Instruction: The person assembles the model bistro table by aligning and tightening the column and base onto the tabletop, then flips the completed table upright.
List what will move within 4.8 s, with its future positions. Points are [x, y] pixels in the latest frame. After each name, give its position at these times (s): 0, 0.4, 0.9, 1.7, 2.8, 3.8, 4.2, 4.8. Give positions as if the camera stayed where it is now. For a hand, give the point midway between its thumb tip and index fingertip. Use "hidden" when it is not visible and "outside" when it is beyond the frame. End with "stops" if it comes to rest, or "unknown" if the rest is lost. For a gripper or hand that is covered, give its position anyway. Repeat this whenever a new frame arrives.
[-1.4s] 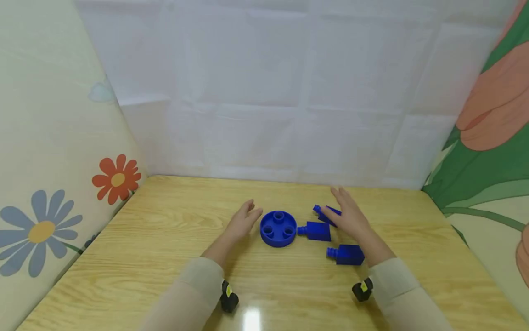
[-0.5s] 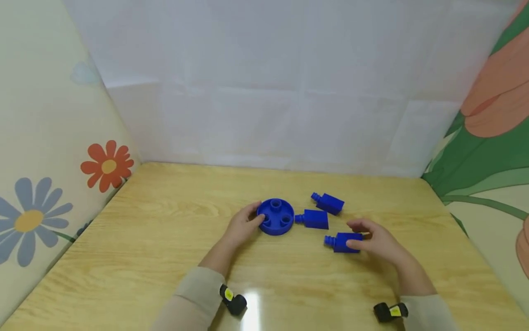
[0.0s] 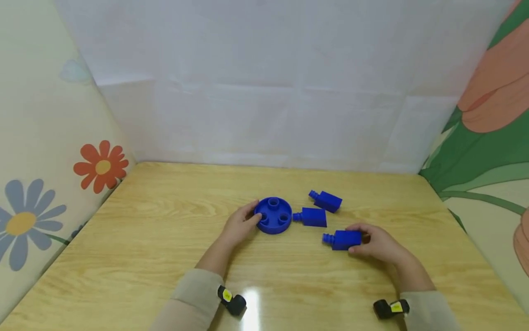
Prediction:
blue square leg with threaded tip: [345, 240] [340, 228] [309, 206] [291, 205] [291, 208] [291, 214] [289, 215] [287, 217]
right hand: [327, 239] [324, 228] [294, 200] [269, 197] [273, 198] [282, 207] [274, 210] [277, 211]

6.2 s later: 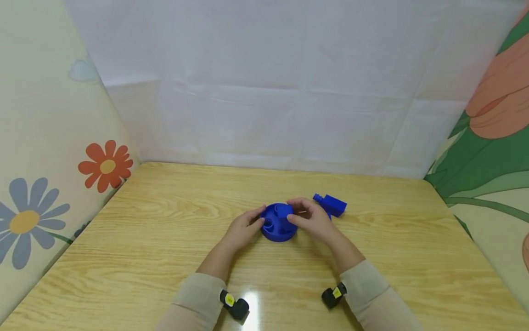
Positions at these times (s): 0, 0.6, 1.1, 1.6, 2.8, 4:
blue square leg with threaded tip: [284, 217] [288, 213] [289, 214] [292, 213] [295, 217] [293, 220]
right hand: [270, 208] [268, 204] [273, 203] [279, 205] [286, 211] [275, 214]

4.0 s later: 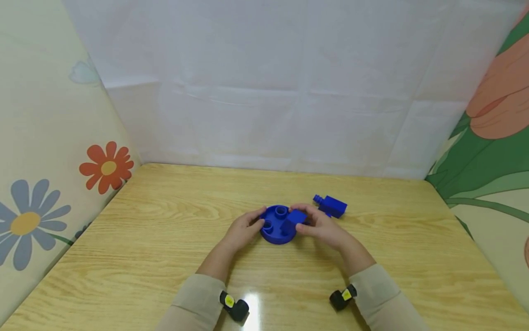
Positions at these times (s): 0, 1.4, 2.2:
left hand: [249, 212] [276, 211] [275, 218]
right hand: [275, 215] [308, 215] [301, 223]

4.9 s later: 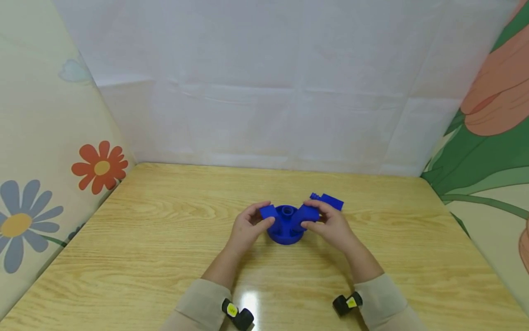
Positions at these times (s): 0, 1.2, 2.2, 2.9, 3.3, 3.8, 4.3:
blue square leg with threaded tip: [305, 218] [303, 221] [300, 225] [295, 222] stops
right hand: [286, 211] [289, 212] [287, 218] [276, 214] [281, 212] [277, 210] [275, 210]

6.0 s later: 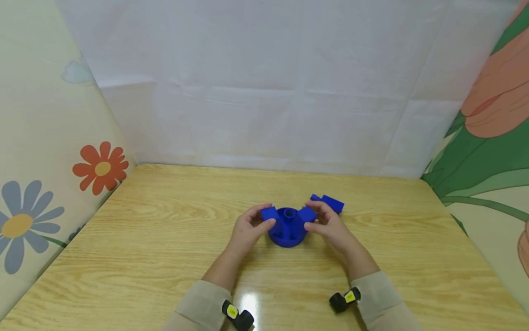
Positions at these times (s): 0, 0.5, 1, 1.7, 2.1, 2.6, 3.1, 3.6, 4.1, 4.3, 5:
blue square leg with threaded tip: [271, 218] [272, 219] [272, 219] [272, 218] [272, 218] [271, 218] [271, 217] [269, 212] [268, 209] stops
blue square leg with threaded tip: [304, 219] [304, 222] [303, 223] [303, 224] [303, 224] [304, 223] [302, 223] [295, 223] stops
left hand: [256, 212] [256, 212] [256, 212] [256, 213] [256, 212] [256, 212] [254, 210] [247, 203] [238, 194] [246, 197] [276, 216]
right hand: [288, 213] [294, 215] [287, 217] [284, 217] [283, 217] [284, 217] [284, 217] [287, 212] [313, 200] [321, 198] [320, 201]

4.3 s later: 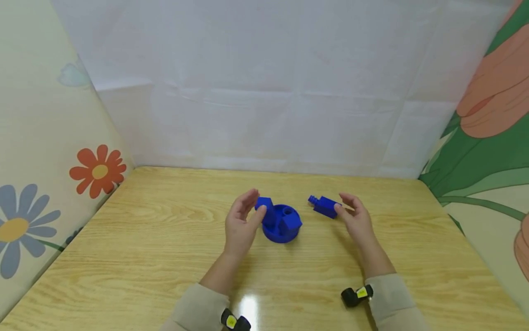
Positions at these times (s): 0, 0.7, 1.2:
left hand: [244, 199] [274, 218] [266, 219]

